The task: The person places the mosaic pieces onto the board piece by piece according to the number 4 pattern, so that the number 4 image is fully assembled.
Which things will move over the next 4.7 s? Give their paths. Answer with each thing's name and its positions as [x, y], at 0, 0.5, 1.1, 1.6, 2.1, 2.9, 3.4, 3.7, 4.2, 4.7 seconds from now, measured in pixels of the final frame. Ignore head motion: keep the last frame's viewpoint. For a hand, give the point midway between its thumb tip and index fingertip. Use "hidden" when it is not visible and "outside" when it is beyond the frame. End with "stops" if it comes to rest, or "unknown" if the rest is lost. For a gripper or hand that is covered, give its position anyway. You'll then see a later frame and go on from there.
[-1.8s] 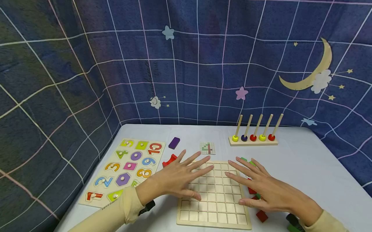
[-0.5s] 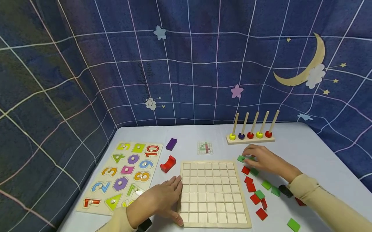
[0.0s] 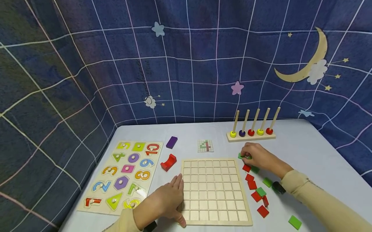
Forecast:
green square mosaic tile: [242, 156] [224, 162] [216, 163] stops
green square mosaic tile: [255, 169] hidden hidden hidden [255, 166] [246, 165] [221, 169] [212, 171] stops
right hand: [237, 158] [221, 163] [213, 165] [224, 163] [245, 169] [243, 167] [218, 170] [208, 172] [207, 172] [225, 165]

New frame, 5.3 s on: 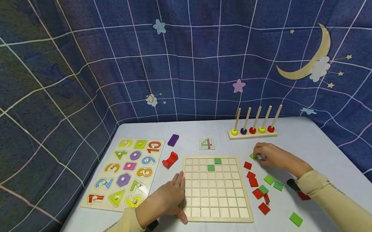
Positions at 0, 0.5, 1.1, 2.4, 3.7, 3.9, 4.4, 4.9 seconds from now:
light green square mosaic tile: [254, 157] [255, 157] [226, 161] [203, 175] stops
light green square mosaic tile: [269, 180] [269, 180] [269, 180] [269, 180] [273, 179] [271, 178] [250, 175] [218, 177]
right hand: [251, 160] [249, 160] [221, 164] [206, 177] [262, 185] [261, 184] [243, 179] [213, 180]

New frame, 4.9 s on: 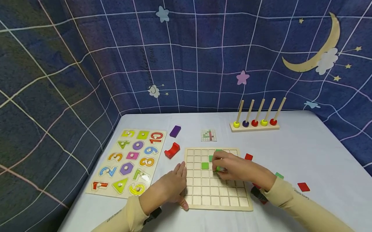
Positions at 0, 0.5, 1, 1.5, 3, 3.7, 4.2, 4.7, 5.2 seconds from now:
light green square mosaic tile: [219, 169] [200, 172] stops
green square mosaic tile: [263, 181] [263, 181] [263, 181] hidden [262, 178] [224, 173] [199, 181] [196, 181] [196, 181]
right hand: [214, 172] [195, 176] [195, 178] [208, 171] [255, 182] [220, 176] [195, 183] stops

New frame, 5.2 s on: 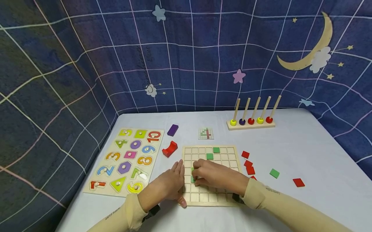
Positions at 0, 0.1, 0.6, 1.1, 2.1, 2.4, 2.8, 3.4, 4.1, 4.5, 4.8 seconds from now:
light green square mosaic tile: [290, 204] [290, 204] [290, 204] [290, 204] [290, 204] [282, 199] [258, 189] [219, 178] [202, 178] stops
right hand: [193, 183] [194, 182] [222, 170] [256, 169] [281, 207] [274, 204] [252, 194] [213, 182] [198, 181] [200, 181] [209, 175]

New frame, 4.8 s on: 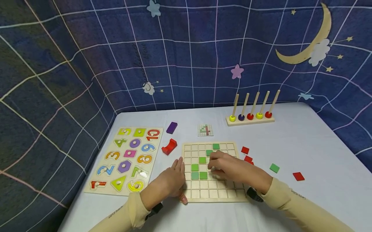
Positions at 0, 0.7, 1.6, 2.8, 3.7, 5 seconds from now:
green square mosaic tile: [274, 168] [274, 168] [267, 167] [212, 175] stops
red square mosaic tile: [250, 166] [250, 166] [250, 166] [250, 166] hidden [242, 162]
right hand: [208, 172] [258, 169] [256, 172] [208, 178] [229, 170] [239, 167]

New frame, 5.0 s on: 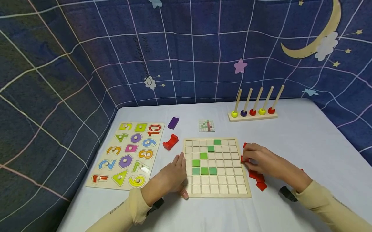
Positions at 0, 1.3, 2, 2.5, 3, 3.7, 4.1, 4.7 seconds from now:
red square mosaic tile: [244, 159] [218, 149] stops
red square mosaic tile: hidden hidden hidden [249, 155] [233, 155] [219, 155] stops
right hand: [241, 163] [213, 151] [234, 153] [245, 159] [230, 157] [215, 159] [218, 156] [241, 148]

